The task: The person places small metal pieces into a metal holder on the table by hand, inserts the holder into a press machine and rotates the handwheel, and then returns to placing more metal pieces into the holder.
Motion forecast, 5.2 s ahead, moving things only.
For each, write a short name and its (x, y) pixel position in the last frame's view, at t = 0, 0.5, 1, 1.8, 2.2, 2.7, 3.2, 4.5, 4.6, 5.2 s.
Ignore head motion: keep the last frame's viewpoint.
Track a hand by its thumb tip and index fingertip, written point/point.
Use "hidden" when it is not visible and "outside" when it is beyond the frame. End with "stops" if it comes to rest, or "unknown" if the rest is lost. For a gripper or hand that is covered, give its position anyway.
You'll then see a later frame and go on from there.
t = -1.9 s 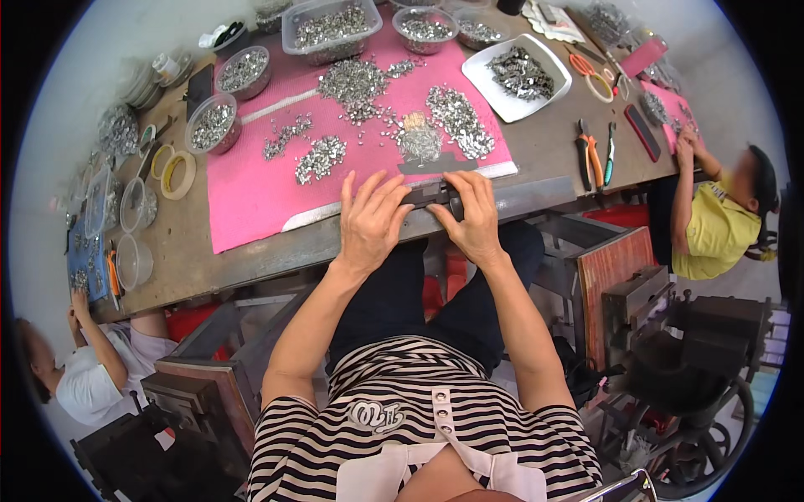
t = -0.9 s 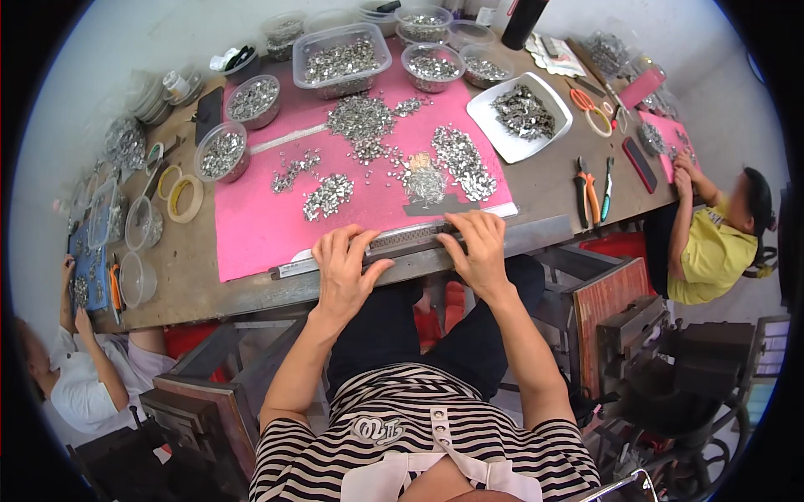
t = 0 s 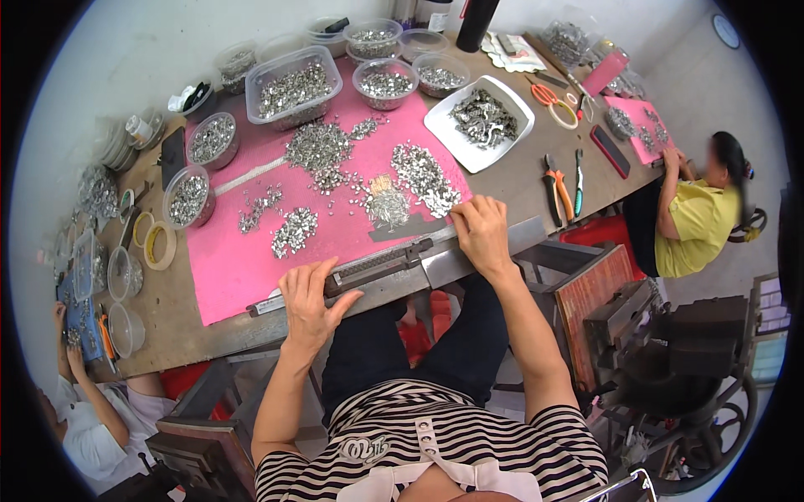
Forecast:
left hand: (356, 290)/(337, 264) (395, 187)/(397, 182) (399, 183)/(397, 180) (402, 187)/(400, 187) (366, 216)/(362, 214) (356, 233)/(354, 230) (358, 239)/(356, 236) (400, 258)/(386, 241) (400, 258)/(386, 240) (374, 274)/(372, 269)
right hand: (454, 213)/(457, 210) (453, 219)/(459, 215) (453, 219)/(458, 215) (411, 262)/(406, 255) (415, 188)/(413, 183) (407, 194)/(408, 192) (388, 231)/(383, 228) (419, 228)/(418, 221) (420, 221)/(420, 214) (398, 177)/(400, 174)

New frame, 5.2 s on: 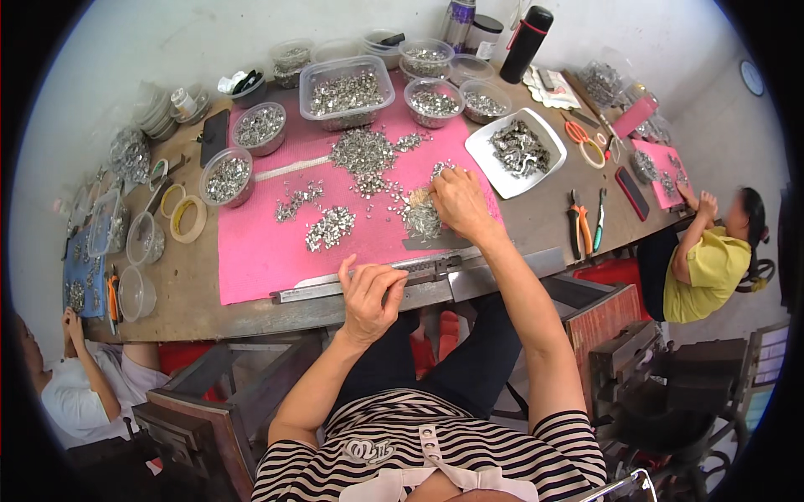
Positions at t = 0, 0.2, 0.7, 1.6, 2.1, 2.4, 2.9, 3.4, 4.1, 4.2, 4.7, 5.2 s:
left hand: (401, 279)/(401, 274) (400, 276)/(399, 271) (389, 266)/(388, 264) (395, 270)/(393, 268) (398, 273)/(397, 269) (369, 267)/(351, 243) (406, 272)/(367, 235) (335, 251)/(331, 246) (342, 253)/(340, 249) (339, 253)/(337, 249) (339, 256)/(338, 253) (376, 277)/(373, 273)
right hand: (434, 192)/(436, 189) (434, 192)/(438, 189) (430, 192)/(434, 189) (402, 245)/(409, 242) (427, 268)/(428, 264) (428, 267)/(428, 261) (431, 267)/(431, 260) (407, 248)/(406, 242) (390, 270)/(392, 267) (390, 275)/(391, 271) (381, 242)/(380, 239) (395, 271)/(395, 266)

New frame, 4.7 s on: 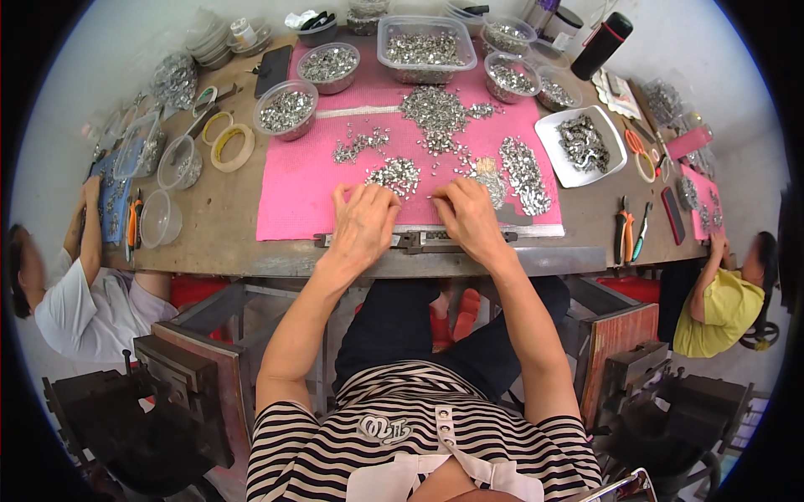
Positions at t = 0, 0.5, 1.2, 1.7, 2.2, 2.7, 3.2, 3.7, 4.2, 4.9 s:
left hand: (391, 209)/(392, 205) (427, 237)/(425, 232) (428, 241)/(428, 234) (427, 239)/(426, 231) (401, 203)/(399, 197) (418, 213)/(418, 209) (434, 238)/(435, 223) (453, 233)/(433, 195) (418, 204)/(417, 198) (439, 223)/(439, 217)
right hand: (437, 203)/(437, 200) (447, 235)/(449, 229) (422, 194)/(423, 191) (432, 193)/(436, 191) (415, 191)/(416, 187) (460, 235)/(463, 230) (462, 234)/(458, 225) (463, 198)/(456, 182) (448, 194)/(449, 188) (467, 224)/(471, 219)

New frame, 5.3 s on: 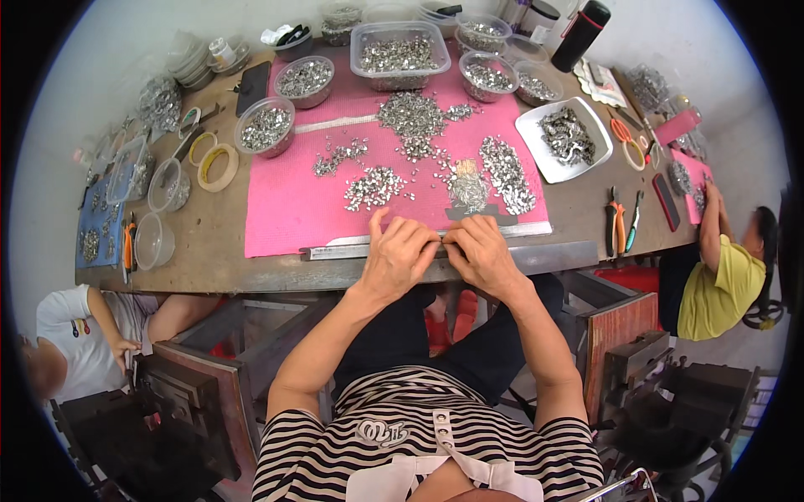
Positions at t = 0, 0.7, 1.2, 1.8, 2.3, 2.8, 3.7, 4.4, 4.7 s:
left hand: (432, 241)/(430, 238) (399, 208)/(398, 202) (439, 244)/(438, 238) (415, 234)/(419, 207) (405, 216)/(396, 181) (429, 241)/(423, 207) (412, 211)/(406, 208) (427, 237)/(423, 233) (427, 241)/(426, 237)
right hand: (451, 244)/(452, 238) (417, 197)/(417, 192) (455, 232)/(457, 226) (462, 228)/(457, 219) (442, 211)/(434, 187) (452, 228)/(438, 207) (437, 233)/(438, 229) (436, 196)/(436, 191) (431, 192)/(435, 189)

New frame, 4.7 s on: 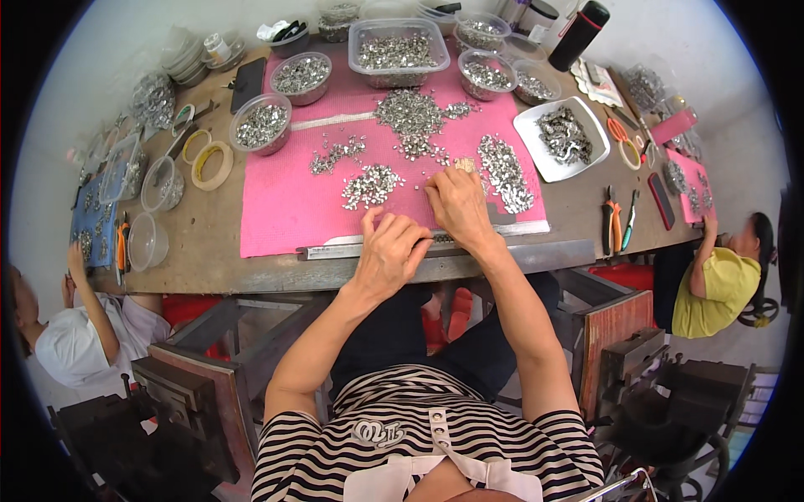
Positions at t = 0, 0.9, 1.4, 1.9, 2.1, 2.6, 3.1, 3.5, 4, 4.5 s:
left hand: (425, 240)/(425, 235) (437, 236)/(428, 221) (416, 186)/(416, 179) (413, 193)/(409, 190) (409, 197)/(407, 193) (405, 210)/(403, 207) (409, 243)/(406, 236) (402, 235)/(402, 229) (411, 214)/(411, 207) (414, 207)/(413, 203)
right hand: (428, 190)/(433, 187) (437, 187)/(439, 184) (430, 237)/(432, 235) (435, 180)/(439, 176) (436, 186)/(439, 182) (428, 241)/(428, 235) (427, 174)/(427, 170) (430, 195)/(432, 192) (446, 191)/(442, 186) (445, 186)/(446, 179)

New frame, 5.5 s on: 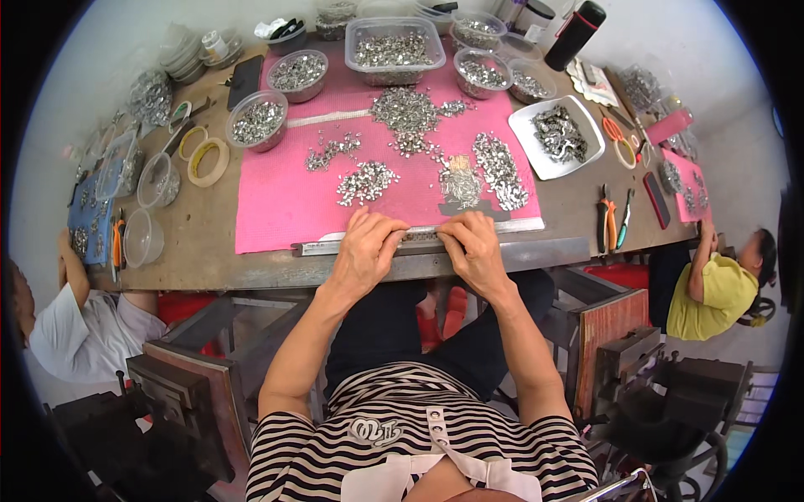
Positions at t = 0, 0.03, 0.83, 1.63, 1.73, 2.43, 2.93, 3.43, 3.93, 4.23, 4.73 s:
left hand: (402, 235)/(403, 228) (403, 235)/(403, 226) (409, 229)/(406, 215) (416, 172)/(431, 144) (414, 175)/(435, 149) (418, 195)/(415, 189) (417, 191)/(413, 189) (411, 192)/(410, 190) (436, 236)/(434, 231) (433, 235)/(432, 229) (432, 211)/(430, 207)
right hand: (445, 233)/(443, 229) (445, 233)/(443, 230) (457, 225)/(459, 216) (440, 187)/(441, 165) (440, 195)/(441, 172) (446, 207)/(444, 201) (441, 201)/(444, 197) (436, 197)/(438, 193) (454, 235)/(455, 227) (452, 236)/(452, 229) (454, 225)/(456, 221)

